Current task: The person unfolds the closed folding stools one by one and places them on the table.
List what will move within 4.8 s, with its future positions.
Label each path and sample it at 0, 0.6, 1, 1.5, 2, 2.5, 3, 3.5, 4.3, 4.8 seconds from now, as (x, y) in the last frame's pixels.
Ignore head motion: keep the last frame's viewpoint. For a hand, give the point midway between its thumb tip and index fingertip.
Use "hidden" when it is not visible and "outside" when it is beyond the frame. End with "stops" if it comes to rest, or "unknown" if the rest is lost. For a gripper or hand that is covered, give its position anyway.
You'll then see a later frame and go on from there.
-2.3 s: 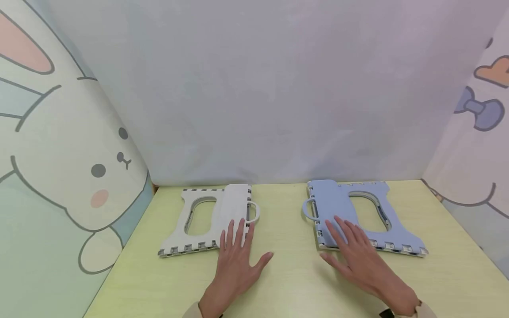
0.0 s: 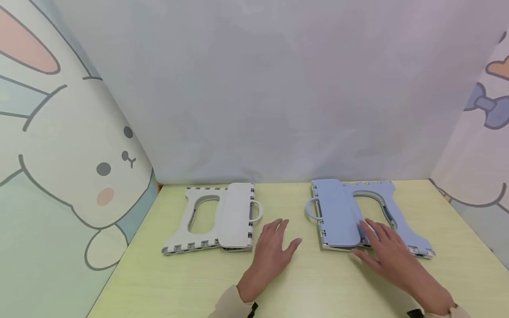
left hand: (295, 233) (306, 232) (312, 232) (319, 229) (322, 230) (328, 229) (332, 229) (334, 231) (334, 233) (333, 235)
right hand: (360, 240) (366, 240) (366, 240) (367, 239) (370, 239) (369, 240) (371, 241) (372, 243) (371, 245) (370, 247)

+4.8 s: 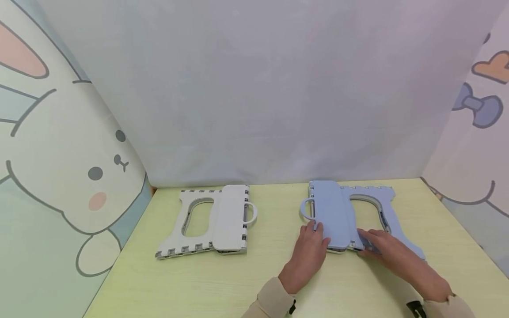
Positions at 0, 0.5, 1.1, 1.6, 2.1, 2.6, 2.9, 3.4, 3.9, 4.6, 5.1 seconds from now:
light blue folding stool: (353, 216) (353, 219) (353, 220) (354, 223) (354, 224) (355, 226) (355, 228) (355, 230) stops
left hand: (327, 236) (326, 236) (324, 236) (321, 234) (320, 234) (318, 232) (317, 231) stops
right hand: (363, 247) (362, 249) (358, 253) (356, 257) (355, 264) (350, 267) (348, 268) (346, 270) (344, 272) stops

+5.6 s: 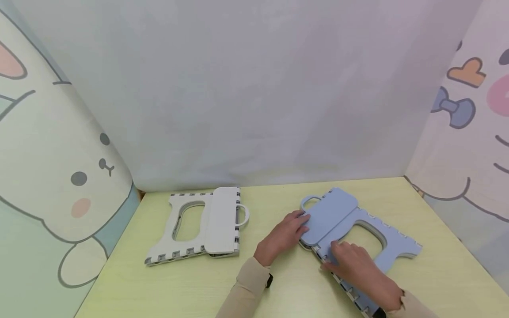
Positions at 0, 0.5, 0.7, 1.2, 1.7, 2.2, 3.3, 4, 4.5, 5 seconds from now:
left hand: (310, 225) (313, 227) (320, 232) (335, 243) (345, 258) (354, 275) (353, 282) (346, 279) (339, 277) (333, 273)
right hand: (331, 268) (334, 264) (339, 257) (349, 249) (360, 239) (372, 233) (383, 231) (383, 232) (383, 235) (382, 239)

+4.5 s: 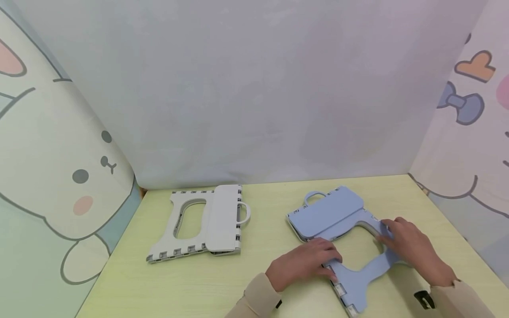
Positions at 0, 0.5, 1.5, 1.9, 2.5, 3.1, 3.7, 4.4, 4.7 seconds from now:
light blue folding stool: (348, 230) (346, 230) (341, 230) stops
left hand: (341, 277) (335, 273) (323, 262) (321, 260) (315, 256) (313, 252) (318, 251) (329, 254) (335, 258)
right hand: (387, 234) (386, 238) (384, 254) (384, 257) (381, 261) (378, 264) (377, 253) (380, 232) (380, 222)

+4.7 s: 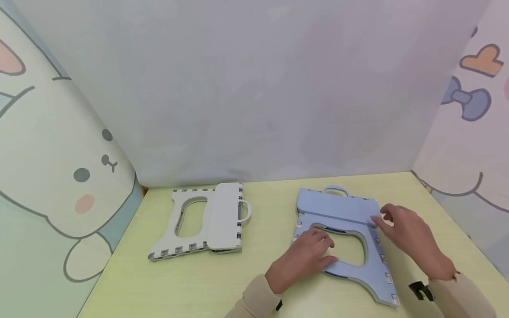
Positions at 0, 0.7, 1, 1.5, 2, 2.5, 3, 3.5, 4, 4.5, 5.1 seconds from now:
left hand: (336, 257) (351, 261) (357, 265) (363, 270) (370, 271) (373, 270) (374, 268) (377, 266) (381, 268) (382, 271) (382, 275)
right hand: (382, 221) (373, 205) (368, 203) (362, 199) (356, 198) (353, 198) (350, 197) (346, 194) (344, 193) (344, 192) (349, 195)

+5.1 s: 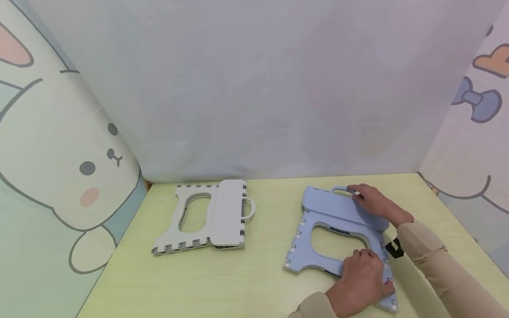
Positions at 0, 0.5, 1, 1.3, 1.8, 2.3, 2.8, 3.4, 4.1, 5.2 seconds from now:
left hand: (386, 276) (383, 283) (383, 287) (383, 289) (380, 287) (374, 283) (371, 283) (374, 279) (380, 278) (373, 271)
right hand: (354, 195) (357, 195) (359, 195) (361, 195) (365, 197) (371, 198) (374, 199) stops

